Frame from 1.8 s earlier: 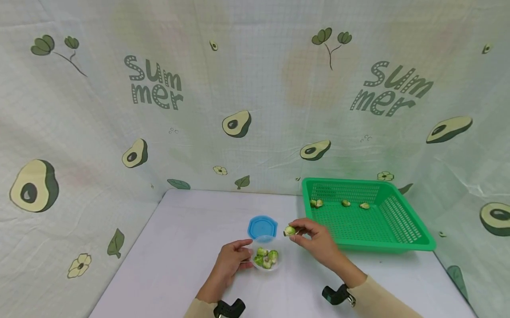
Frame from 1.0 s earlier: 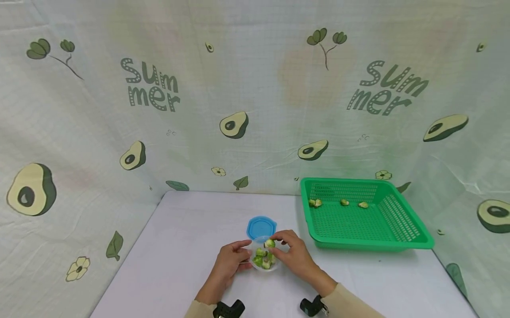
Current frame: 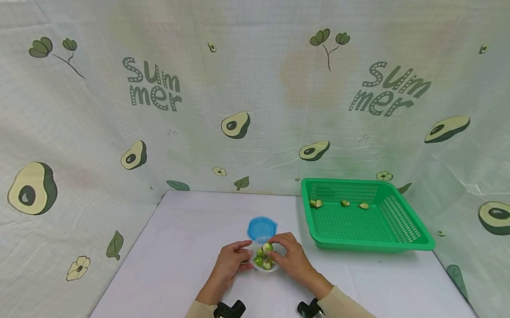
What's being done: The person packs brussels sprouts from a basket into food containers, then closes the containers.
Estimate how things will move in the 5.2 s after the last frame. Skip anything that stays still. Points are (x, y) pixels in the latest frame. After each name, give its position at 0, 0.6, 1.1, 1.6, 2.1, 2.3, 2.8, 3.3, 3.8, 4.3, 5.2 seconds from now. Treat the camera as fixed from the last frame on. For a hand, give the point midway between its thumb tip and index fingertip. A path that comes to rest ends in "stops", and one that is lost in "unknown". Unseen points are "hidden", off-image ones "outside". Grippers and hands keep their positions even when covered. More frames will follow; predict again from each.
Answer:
right hand: (268, 253) (268, 253) (269, 252) (271, 250) (276, 242) (284, 232) (314, 191) (327, 175) (324, 180) (321, 192) (322, 205)

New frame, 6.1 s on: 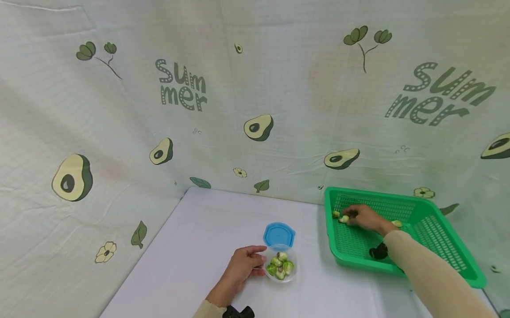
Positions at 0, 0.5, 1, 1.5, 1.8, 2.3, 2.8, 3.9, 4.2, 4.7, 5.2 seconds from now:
pale yellowish brussels sprout: (344, 219) (346, 217) (345, 215) (348, 208) (350, 207) (349, 204) (346, 204) (319, 226) (305, 236) (291, 258) (292, 265)
right hand: (349, 221) (350, 220) (349, 217) (352, 211) (355, 208) (355, 204) (352, 206) (326, 229) (311, 240) (295, 259) (295, 267)

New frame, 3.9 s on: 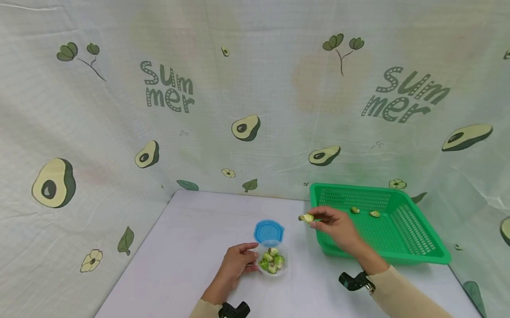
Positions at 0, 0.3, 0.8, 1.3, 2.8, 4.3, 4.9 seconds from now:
pale yellowish brussels sprout: (307, 218) (294, 229) (282, 251) (283, 257) (279, 261) hidden hidden
right hand: (312, 222) (299, 232) (285, 252) (285, 260) (286, 255) (331, 188) (330, 185)

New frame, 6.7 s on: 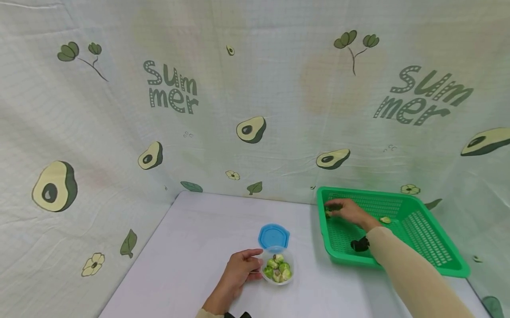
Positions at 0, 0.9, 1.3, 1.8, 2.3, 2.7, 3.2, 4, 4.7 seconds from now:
green brussels sprout: (329, 214) (331, 218) (333, 219) (337, 213) (337, 210) (338, 207) (342, 203) (334, 208) (308, 227)
right hand: (330, 212) (333, 220) (334, 218) (338, 215) (339, 212) (341, 208) (346, 205) (338, 210) (312, 231)

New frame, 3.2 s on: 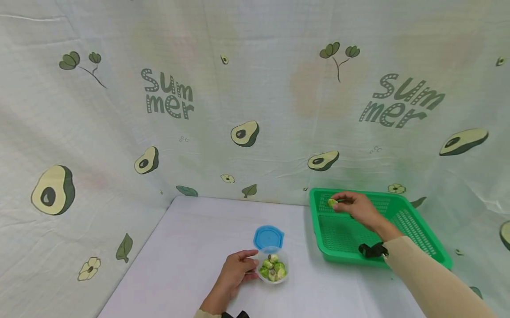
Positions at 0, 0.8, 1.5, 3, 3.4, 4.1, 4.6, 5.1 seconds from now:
green brussels sprout: (332, 202) (325, 207) (301, 225) (273, 256) (272, 265) stops
right hand: (336, 204) (328, 208) (304, 229) (274, 259) (273, 258) (274, 256) (275, 254) (280, 248)

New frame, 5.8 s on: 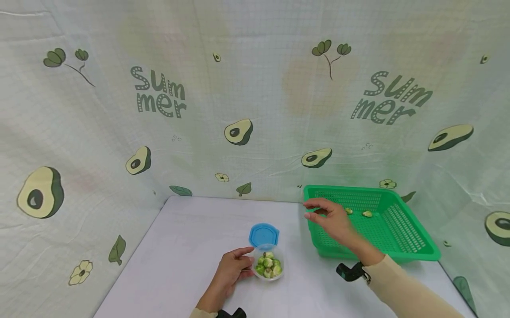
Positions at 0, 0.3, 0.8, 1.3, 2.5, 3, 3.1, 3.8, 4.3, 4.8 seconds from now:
small olive-green brussels sprout: (349, 211) (349, 211) (349, 211) (349, 211) (348, 211) (351, 214) (352, 215) (347, 213) (339, 208) (340, 204)
right hand: (307, 213) (325, 198) (343, 192) (346, 194) (350, 210) (354, 216) (355, 216) (348, 214) (340, 210) (341, 206)

